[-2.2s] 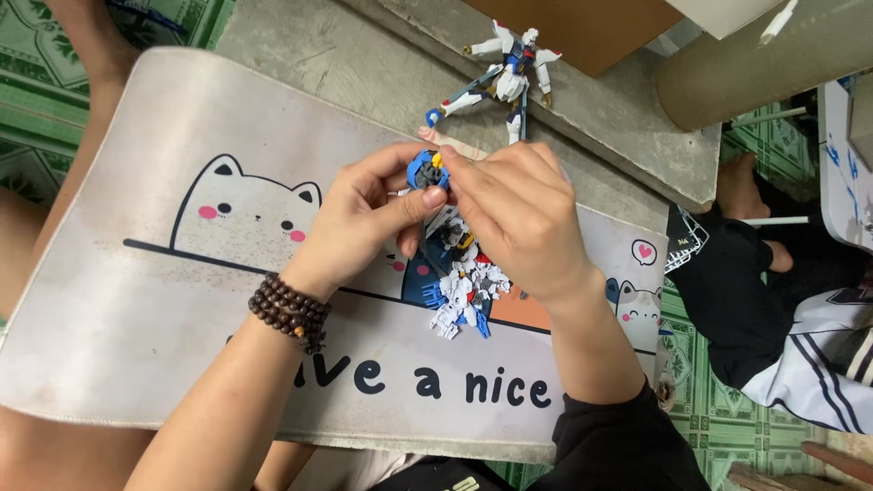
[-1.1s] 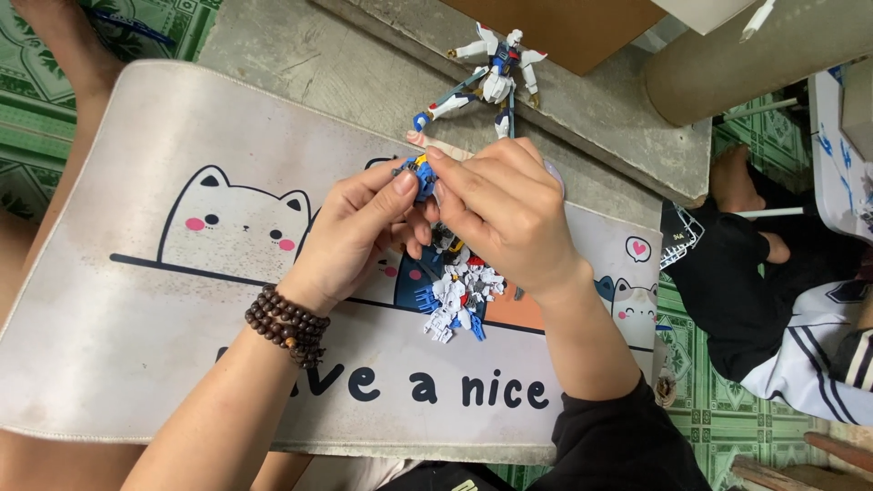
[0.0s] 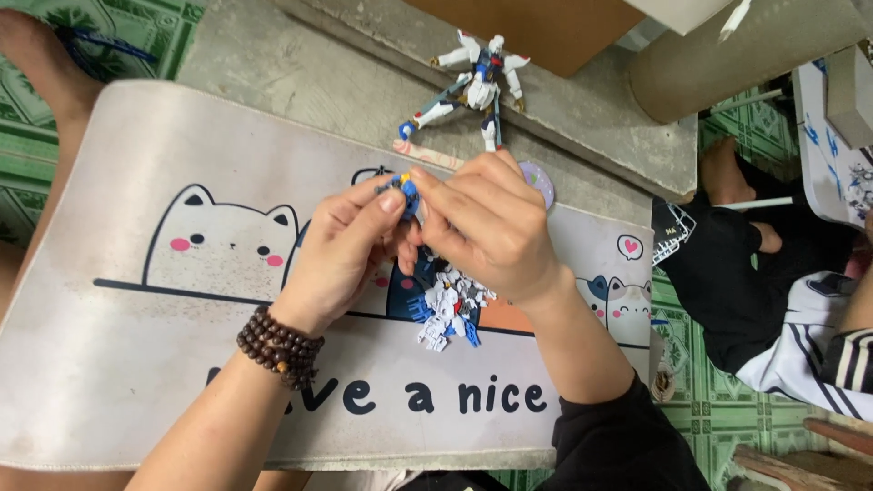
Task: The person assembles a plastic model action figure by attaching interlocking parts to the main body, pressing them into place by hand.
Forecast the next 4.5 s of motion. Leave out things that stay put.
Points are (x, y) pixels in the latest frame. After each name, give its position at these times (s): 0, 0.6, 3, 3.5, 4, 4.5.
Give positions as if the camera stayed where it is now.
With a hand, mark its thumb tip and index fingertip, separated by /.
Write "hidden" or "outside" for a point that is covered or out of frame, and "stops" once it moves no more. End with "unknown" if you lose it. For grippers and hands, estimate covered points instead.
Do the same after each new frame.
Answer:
blue, gray and yellow model torso: (402, 192) (405, 196) (562, 235) (483, 318) (453, 334) (453, 340)
left hand: (393, 197)/(422, 190) (421, 224)/(415, 172) outside (496, 338)/(484, 287) (464, 349)/(453, 311) (464, 360)/(457, 316)
right hand: (428, 199)/(410, 177) (433, 208)/(422, 168) (571, 243)/(569, 223) (497, 316)/(502, 300) (470, 326)/(464, 315) (471, 336)/(466, 326)

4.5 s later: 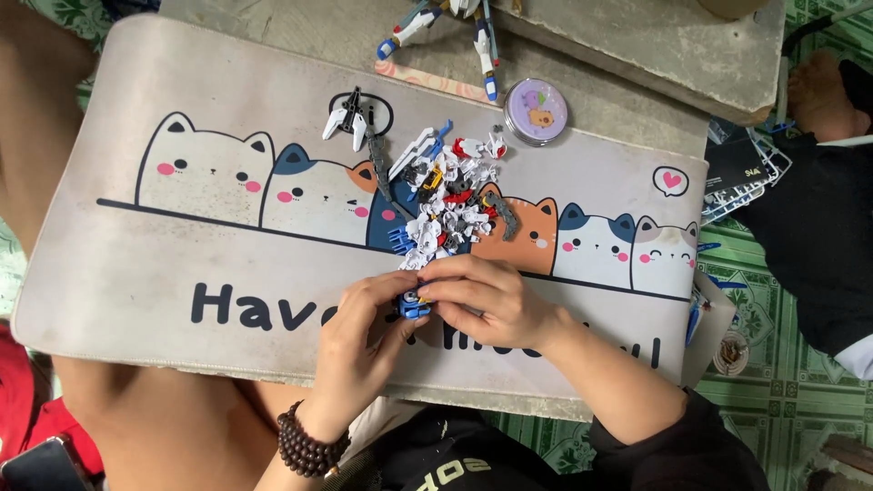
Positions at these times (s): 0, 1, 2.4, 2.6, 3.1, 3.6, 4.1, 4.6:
blue, gray and yellow model torso: (413, 306) (424, 329) (414, 316) stops
left hand: (424, 325)/(414, 283) (426, 347)/(434, 308) (417, 344)/(413, 304) (414, 343)/(408, 306) (407, 320)/(412, 300) (422, 341)/(423, 281) (428, 340)/(422, 283) (428, 338)/(429, 289)
right hand: (439, 302)/(426, 293) (444, 324)/(437, 320) (445, 328)/(452, 315) (441, 327)/(440, 302) (438, 321)/(442, 313) (446, 314)/(446, 317) (442, 314)/(438, 310) (439, 315)/(436, 308)

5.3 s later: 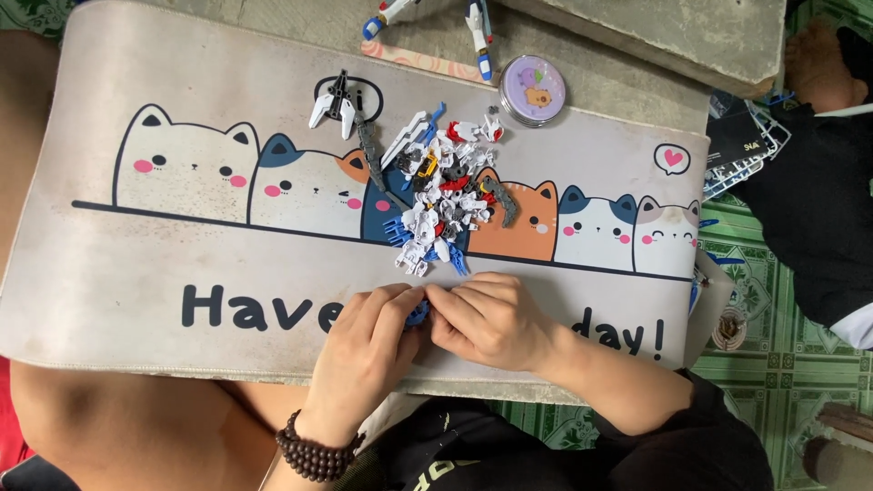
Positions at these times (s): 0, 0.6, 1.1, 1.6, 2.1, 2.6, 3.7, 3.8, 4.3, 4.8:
blue, gray and yellow model torso: (417, 312) (406, 293) (404, 307) (415, 332) (413, 317) (412, 306) stops
left hand: (415, 330)/(419, 290) (426, 314)/(412, 278) (403, 305)/(420, 293) (407, 304)/(400, 338) (414, 325)/(425, 283) (405, 302)/(411, 331) (408, 304)/(403, 332) (409, 306)/(408, 322) (414, 312)/(416, 286) (422, 331)/(416, 272)
right hand: (438, 304)/(428, 287) (448, 298)/(438, 281) (433, 310)/(427, 297) (422, 328)/(431, 317) (425, 322)/(436, 308) (458, 287)/(452, 278) (439, 304)/(435, 294) (438, 304)/(433, 293) (433, 315)/(436, 295) (434, 318)/(436, 300)

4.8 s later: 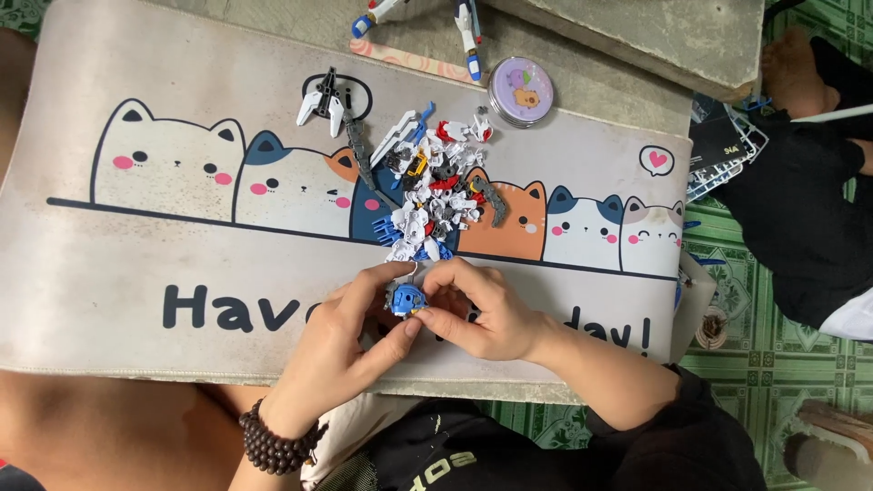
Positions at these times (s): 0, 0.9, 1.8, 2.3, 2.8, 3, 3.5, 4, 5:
blue, gray and yellow model torso: (406, 300) (389, 290) (404, 296) (405, 310) (410, 297) (412, 299) (411, 299) (417, 290) (409, 309)
left hand: (415, 329)/(409, 270) (405, 320)/(385, 267) (409, 323)/(402, 272) (428, 349)/(387, 293) (410, 327)/(397, 283) (413, 330)/(395, 281) (408, 326)/(395, 296) (408, 330)/(402, 294) (421, 345)/(402, 290)
right hand: (426, 316)/(428, 298) (431, 309)/(417, 281) (433, 294)/(420, 272) (425, 322)/(404, 285) (435, 301)/(408, 255) (434, 299)/(397, 270) (431, 303)/(400, 275) (440, 279)/(404, 268) (424, 306)/(401, 325)

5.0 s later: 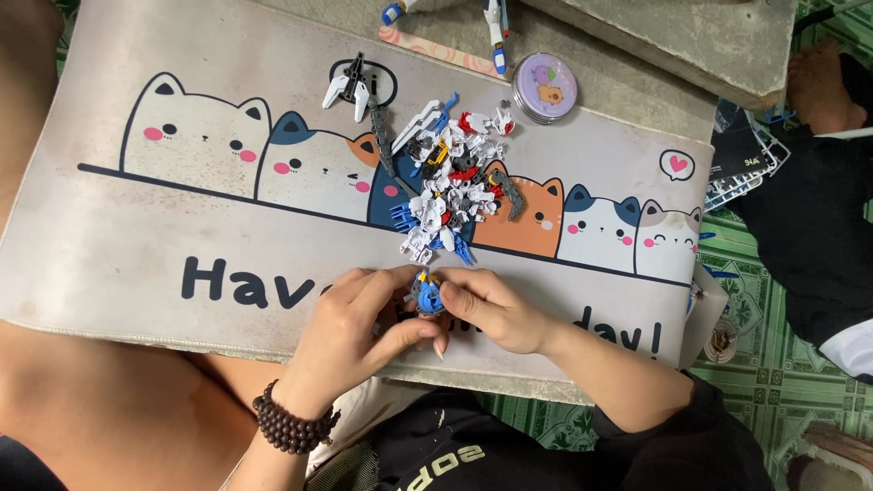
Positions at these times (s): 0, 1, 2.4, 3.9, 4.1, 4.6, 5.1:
left hand: (438, 330)/(421, 275) (431, 321)/(427, 265) (421, 314)/(415, 270) (402, 293)/(412, 264) (405, 302)/(415, 260) (422, 312)/(417, 264) (417, 313)/(419, 260)
right hand: (442, 292)/(417, 310) (447, 303)/(420, 324) (448, 300)/(420, 258) (440, 311)/(426, 259) (438, 309)/(431, 260) stops

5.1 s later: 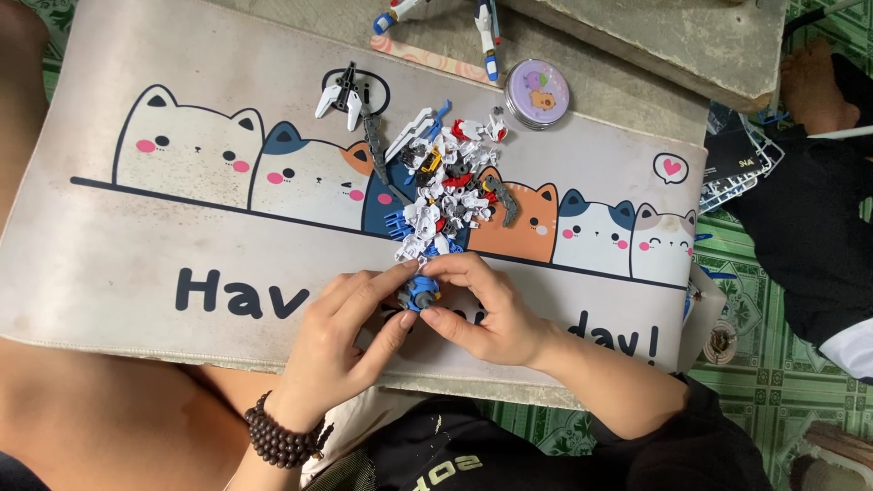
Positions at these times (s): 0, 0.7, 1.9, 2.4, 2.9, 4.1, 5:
left hand: (410, 319)/(412, 266) (405, 317)/(422, 272) (413, 318)/(406, 266) (416, 319)/(411, 267) (415, 316)/(403, 271) (418, 319)/(422, 275) (411, 324)/(402, 294)
right hand: (431, 317)/(429, 269) (431, 313)/(423, 276) (449, 290)/(423, 266) (441, 292)/(421, 277) (441, 307)/(424, 272) (443, 295)/(428, 284) (428, 320)/(422, 281)

